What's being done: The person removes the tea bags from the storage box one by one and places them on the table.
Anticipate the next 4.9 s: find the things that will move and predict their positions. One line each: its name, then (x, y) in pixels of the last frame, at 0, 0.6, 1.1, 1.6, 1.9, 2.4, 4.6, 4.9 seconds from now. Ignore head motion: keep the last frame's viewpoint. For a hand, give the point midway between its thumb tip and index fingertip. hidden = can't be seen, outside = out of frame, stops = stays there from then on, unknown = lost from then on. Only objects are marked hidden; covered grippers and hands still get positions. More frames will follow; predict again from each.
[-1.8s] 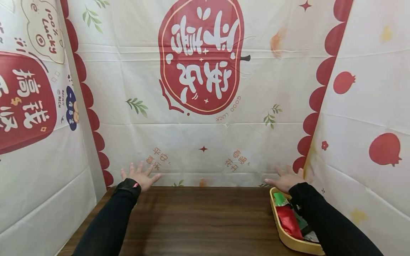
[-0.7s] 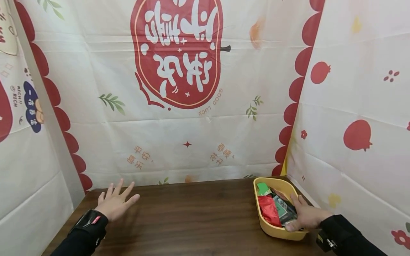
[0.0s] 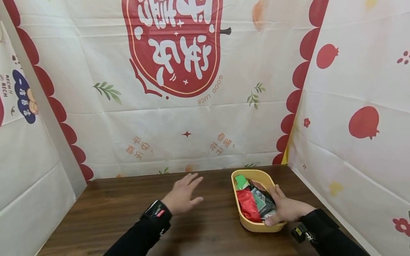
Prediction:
red tea bag: (248, 205) (248, 205) (247, 205) (239, 204) (225, 191) (186, 169) (112, 194) (108, 196)
left hand: (209, 187) (254, 199) (259, 200) (256, 210) (242, 200) (199, 179) (125, 189) (157, 177)

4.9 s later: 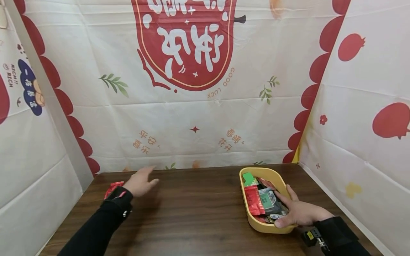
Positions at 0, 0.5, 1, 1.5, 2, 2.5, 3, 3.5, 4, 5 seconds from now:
red tea bag: (254, 201) (254, 201) (254, 201) (260, 206) (261, 197) (263, 184) (208, 178) (162, 172) (134, 180) hidden
left hand: (164, 173) (239, 181) (262, 199) (267, 209) (268, 200) (266, 188) (219, 181) (169, 179) (151, 185) (159, 182)

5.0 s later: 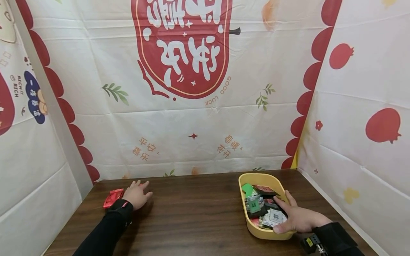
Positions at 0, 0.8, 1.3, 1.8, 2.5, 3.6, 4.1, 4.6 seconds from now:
black and white tea bag: (274, 217) (274, 217) (274, 217) (275, 216) (275, 213) (249, 181) (204, 176) (164, 183)
left hand: (158, 188) (247, 182) (280, 200) (283, 211) (278, 210) (247, 184) (205, 176) (165, 177)

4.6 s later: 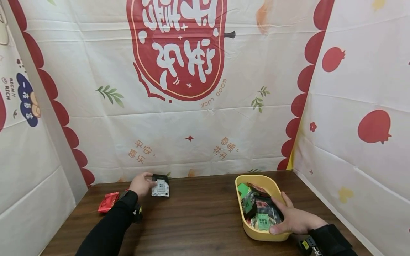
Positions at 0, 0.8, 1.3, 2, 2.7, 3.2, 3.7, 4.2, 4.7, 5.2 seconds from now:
black and white tea bag: (160, 186) (152, 193) (156, 196) (151, 194) stops
black and dark green tea bag: (249, 205) (249, 205) (249, 205) (249, 205) (251, 208) (255, 204) (243, 186) (208, 174) (183, 184) (180, 191)
left hand: (161, 179) (149, 185) (165, 179) (241, 192) (259, 202) (258, 202) (242, 184) (208, 179) (185, 190) (179, 196)
right hand: (279, 211) (279, 211) (288, 212) (289, 213) stops

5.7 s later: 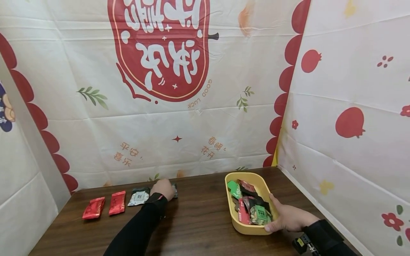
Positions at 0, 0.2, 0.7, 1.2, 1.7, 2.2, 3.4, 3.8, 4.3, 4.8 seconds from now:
black and light green tea bag: (259, 214) (259, 214) (259, 214) (259, 212) (260, 214) (240, 188) (191, 185) (196, 187) (191, 188) (191, 188)
left hand: (180, 187) (206, 180) (262, 197) (267, 207) (264, 214) (241, 185) (196, 186) (198, 181) (249, 187) (262, 206)

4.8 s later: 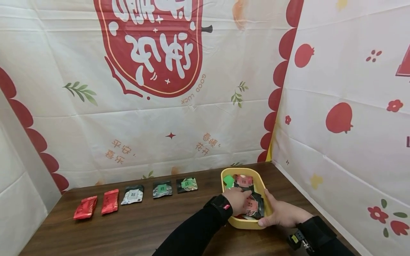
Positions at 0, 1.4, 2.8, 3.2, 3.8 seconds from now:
black and pink tea bag: (252, 206) (224, 191) (72, 236) stops
left hand: (257, 201) (224, 194) (74, 243) (113, 222) (228, 197)

